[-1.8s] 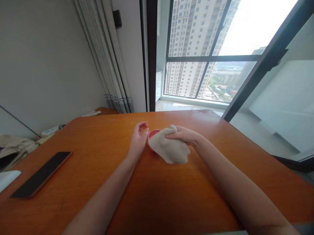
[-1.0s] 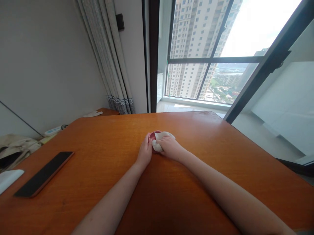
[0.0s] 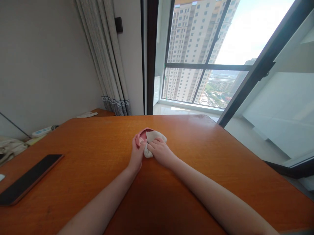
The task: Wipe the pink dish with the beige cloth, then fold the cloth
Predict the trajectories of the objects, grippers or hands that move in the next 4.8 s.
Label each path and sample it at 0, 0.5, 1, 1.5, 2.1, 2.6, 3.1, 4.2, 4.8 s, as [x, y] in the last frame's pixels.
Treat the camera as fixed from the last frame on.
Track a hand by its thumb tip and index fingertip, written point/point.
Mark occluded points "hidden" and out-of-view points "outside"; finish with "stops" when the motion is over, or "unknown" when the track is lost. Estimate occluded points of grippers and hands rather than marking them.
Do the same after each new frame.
beige cloth: [154, 142] [150, 142] [147, 144] [148, 145] [147, 148] [149, 147] stops

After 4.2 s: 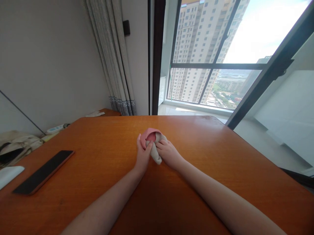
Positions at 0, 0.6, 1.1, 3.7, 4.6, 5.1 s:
left hand: [149, 140]/[141, 133] [149, 140]/[146, 136] [151, 140]/[144, 132] [147, 136]/[152, 136] [149, 136]/[149, 133] [147, 135]/[148, 135]
right hand: [155, 151]/[155, 151] [156, 151]/[156, 151] [158, 148]/[156, 148] [161, 149]/[157, 147] [161, 146]/[161, 148] [159, 147]/[159, 149]

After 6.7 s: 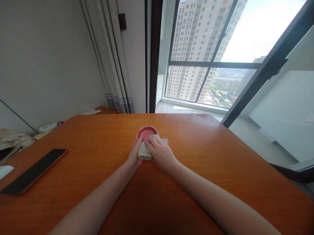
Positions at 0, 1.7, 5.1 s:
pink dish: [147, 136] [155, 139] [147, 137]
beige cloth: [149, 147] [167, 138] [160, 143]
right hand: [150, 149]/[147, 145] [162, 134]/[160, 130] [159, 136]/[155, 134]

